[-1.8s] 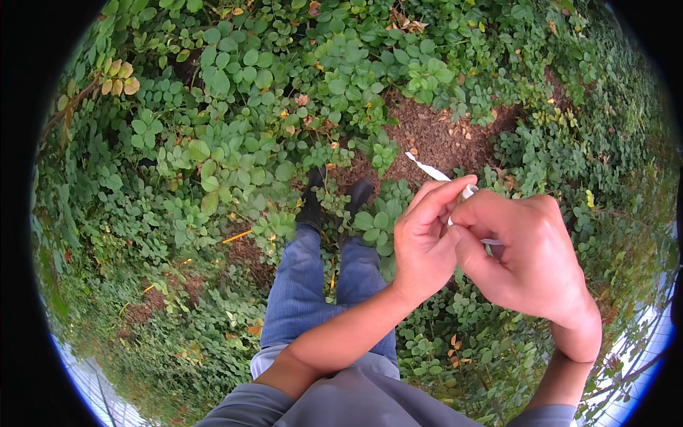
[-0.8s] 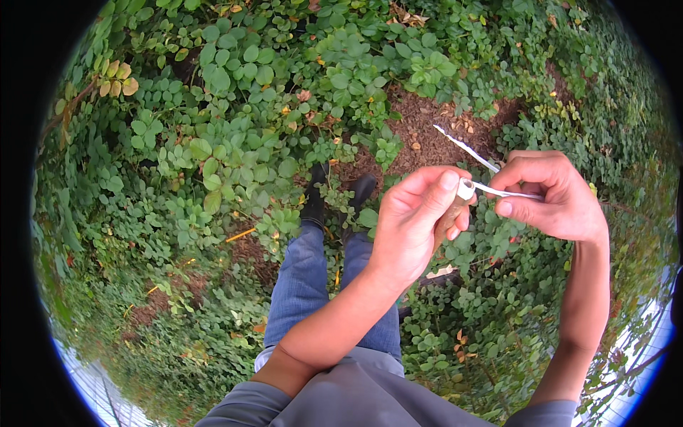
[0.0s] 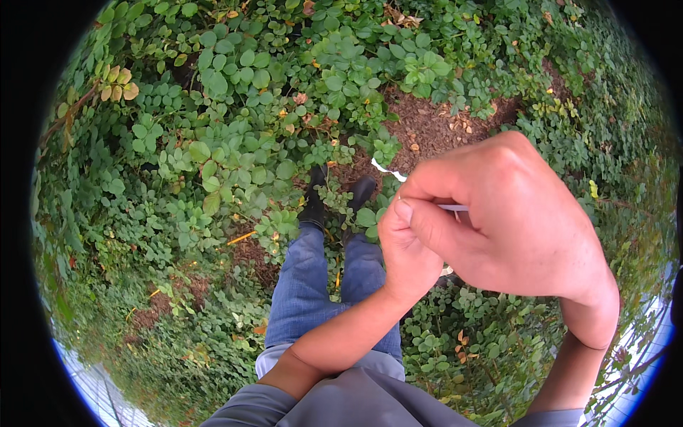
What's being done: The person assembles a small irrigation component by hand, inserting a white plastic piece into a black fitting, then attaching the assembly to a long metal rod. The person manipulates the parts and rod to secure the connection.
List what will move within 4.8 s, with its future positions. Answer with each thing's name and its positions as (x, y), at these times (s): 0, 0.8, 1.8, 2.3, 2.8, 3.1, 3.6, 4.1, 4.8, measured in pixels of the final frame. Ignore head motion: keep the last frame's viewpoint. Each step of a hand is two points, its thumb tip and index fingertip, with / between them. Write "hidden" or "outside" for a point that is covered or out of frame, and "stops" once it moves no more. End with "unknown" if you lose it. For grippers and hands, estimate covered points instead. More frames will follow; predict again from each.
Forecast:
long metal spray rod: hidden (431, 212) (459, 194) (457, 187) (458, 191) (459, 194) (438, 235) (438, 238) (456, 194)
white plastic tape strip: (397, 176) (491, 164) (441, 157) (485, 175) (419, 123) (458, 145) (472, 188) (472, 195) (442, 143)
left hand: (444, 206)/(443, 186) (422, 164)/(442, 167) (451, 185)/(458, 171) (457, 200)/(454, 163) (461, 209)/(451, 177) (473, 202)/(439, 156) (454, 192)/(455, 159) (456, 193)/(457, 162) (460, 197)/(441, 166)
right hand: (428, 213)/(429, 211) (501, 190)/(501, 203) (432, 139)/(462, 151) (487, 217)/(490, 217) (447, 179)/(464, 173) (434, 174)/(453, 177) (488, 199)/(485, 202) (481, 214)/(480, 219) (436, 171)/(451, 165)

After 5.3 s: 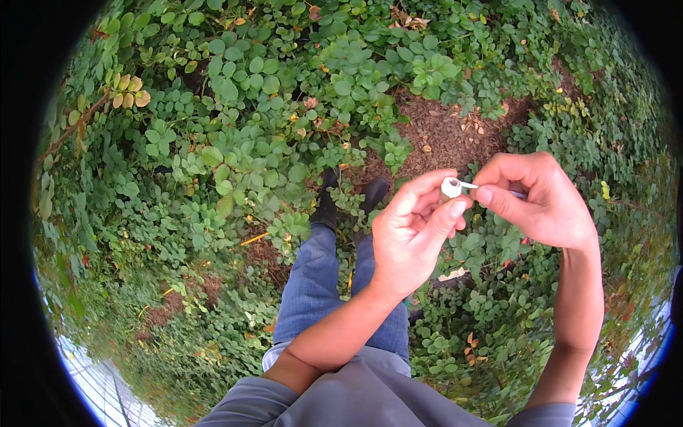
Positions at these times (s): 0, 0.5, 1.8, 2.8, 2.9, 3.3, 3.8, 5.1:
long metal spray rod: (446, 200) (432, 256) (455, 210) (454, 240) (455, 236) (456, 194) (447, 177) (427, 197)
white plastic tape strip: (471, 186) (486, 186) (441, 157) (449, 208) (447, 202) (453, 160) (441, 147) (427, 145)
left hand: (458, 206)/(448, 169) (456, 203)/(450, 171) (468, 213)/(444, 178) (369, 131)/(369, 118) (349, 111)/(349, 102) (297, 48)/(300, 42) (301, 42)/(303, 41) (316, 59)/(325, 71)
right hand: (479, 193)/(479, 196) (504, 191)/(508, 188) (435, 189)/(448, 176) (469, 211)/(476, 194) (471, 209)/(477, 191) (480, 175)/(485, 163) (462, 166)/(470, 163) (433, 165)/(441, 154)

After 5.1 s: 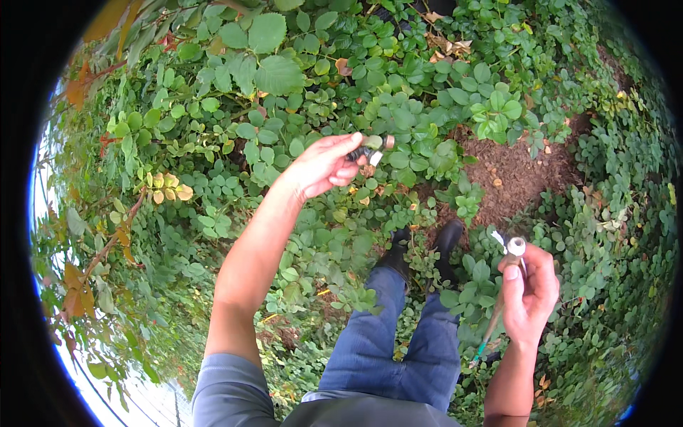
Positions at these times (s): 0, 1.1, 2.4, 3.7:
long metal spray rod: (498, 306) (458, 292) (429, 292) (465, 333)
white plastic tape strip: (501, 241) (478, 299) (445, 299) (464, 269)
black fitting with two brass nozzles: (368, 153) (423, 261) (420, 267) (430, 301)
left hand: (357, 137)/(371, 144) (432, 268)/(440, 255) (432, 288)/(401, 222) (470, 305)/(460, 268)
right hand: (507, 266)/(516, 252) (446, 302)/(466, 288) (416, 303)/(434, 291) (474, 261)/(475, 260)

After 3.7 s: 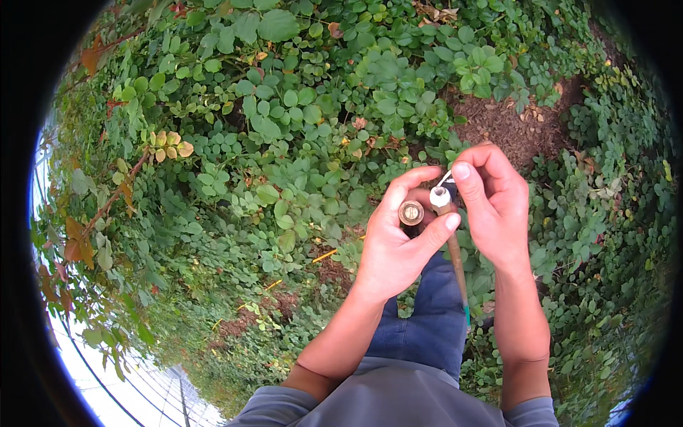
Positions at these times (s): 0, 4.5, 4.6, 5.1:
white plastic tape strip: (446, 177) hidden (585, 103) (438, 162)
black fitting with two brass nozzles: (416, 212) (430, 192) (429, 199) (433, 212)
left hand: (456, 216)/(443, 180) (468, 198)/(458, 170) (469, 203)/(461, 174) (469, 209)/(462, 178)

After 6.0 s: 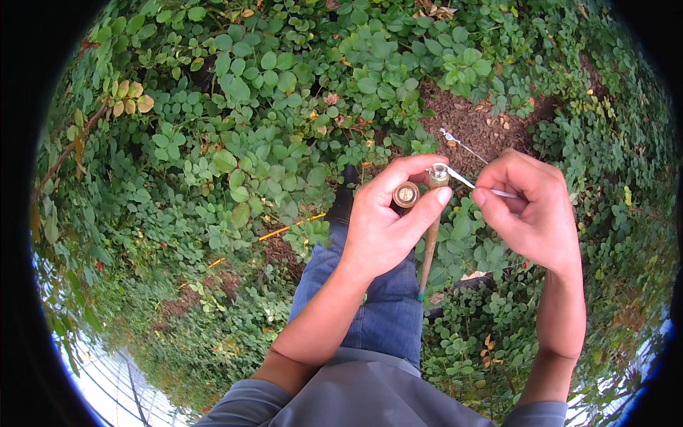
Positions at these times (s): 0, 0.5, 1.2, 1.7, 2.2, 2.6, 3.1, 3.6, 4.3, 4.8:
long metal spray rod: (431, 239) (431, 244) (434, 240) (439, 242) (436, 245) (436, 249) (472, 175) (473, 179) (475, 186) (465, 183)
white plastic tape strip: (467, 183) (469, 180) (473, 179) (476, 169) (473, 164) (483, 199) (435, 163) (457, 164) (425, 128) (464, 157)
black fitting with two brass nozzles: (406, 195) (411, 195) (414, 193) (415, 193) (417, 198) (419, 201) (435, 211) (435, 209) (433, 220) (429, 219)
left hand: (445, 194)/(441, 164) (456, 196)/(448, 168) (456, 197)/(452, 171) (454, 199)/(446, 154) (459, 204)/(455, 171) (464, 198)/(454, 169) (470, 207)/(458, 176) (478, 197)/(469, 181) (477, 203)/(451, 179) (467, 205)/(453, 178)
right hand: (484, 196)/(488, 187) (484, 180)/(488, 179) (484, 190)/(483, 185) (492, 179)/(490, 167) (484, 187)/(483, 178) (485, 208)/(489, 199) (467, 215)/(467, 200) (475, 165)/(463, 155) (464, 168)/(464, 161) (488, 198)/(481, 186)

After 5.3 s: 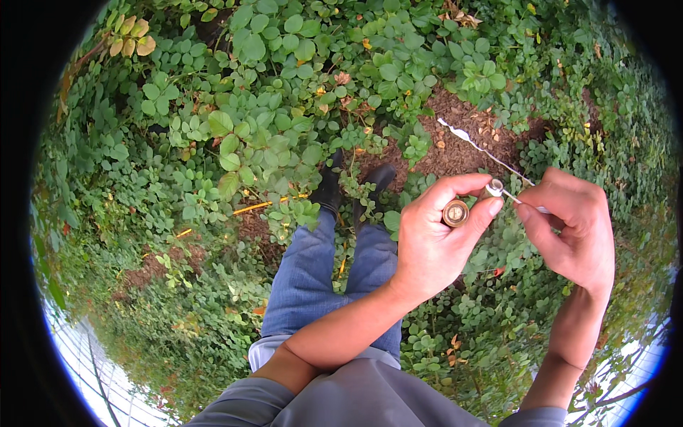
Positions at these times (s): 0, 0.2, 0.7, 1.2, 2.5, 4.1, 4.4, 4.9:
long metal spray rod: (494, 189) (497, 189) (501, 192) (498, 202) (489, 205) (478, 209) (449, 275) (456, 267)
white plastic tape strip: (512, 171) (510, 168) (476, 165) (489, 162) (495, 175) (503, 230) (511, 245) (492, 232)
black fitting with two brass nozzles: (455, 213) (459, 215) (464, 219) (449, 219) (451, 226) (429, 224) (438, 229) (436, 226)
left hand: (495, 206)/(485, 182) (493, 206)/(486, 180) (492, 213)/(489, 188) (499, 212)/(473, 185) (486, 217)/(485, 188) (478, 226)/(470, 195) (480, 231)/(481, 202) (475, 226)/(478, 201)
right hand: (529, 215)/(526, 206) (528, 220)/(525, 213) (502, 233)/(504, 229) (482, 185)/(484, 182) (513, 234)/(512, 229) (489, 234)/(494, 225) (496, 237)/(502, 230) (489, 245)/(495, 240)

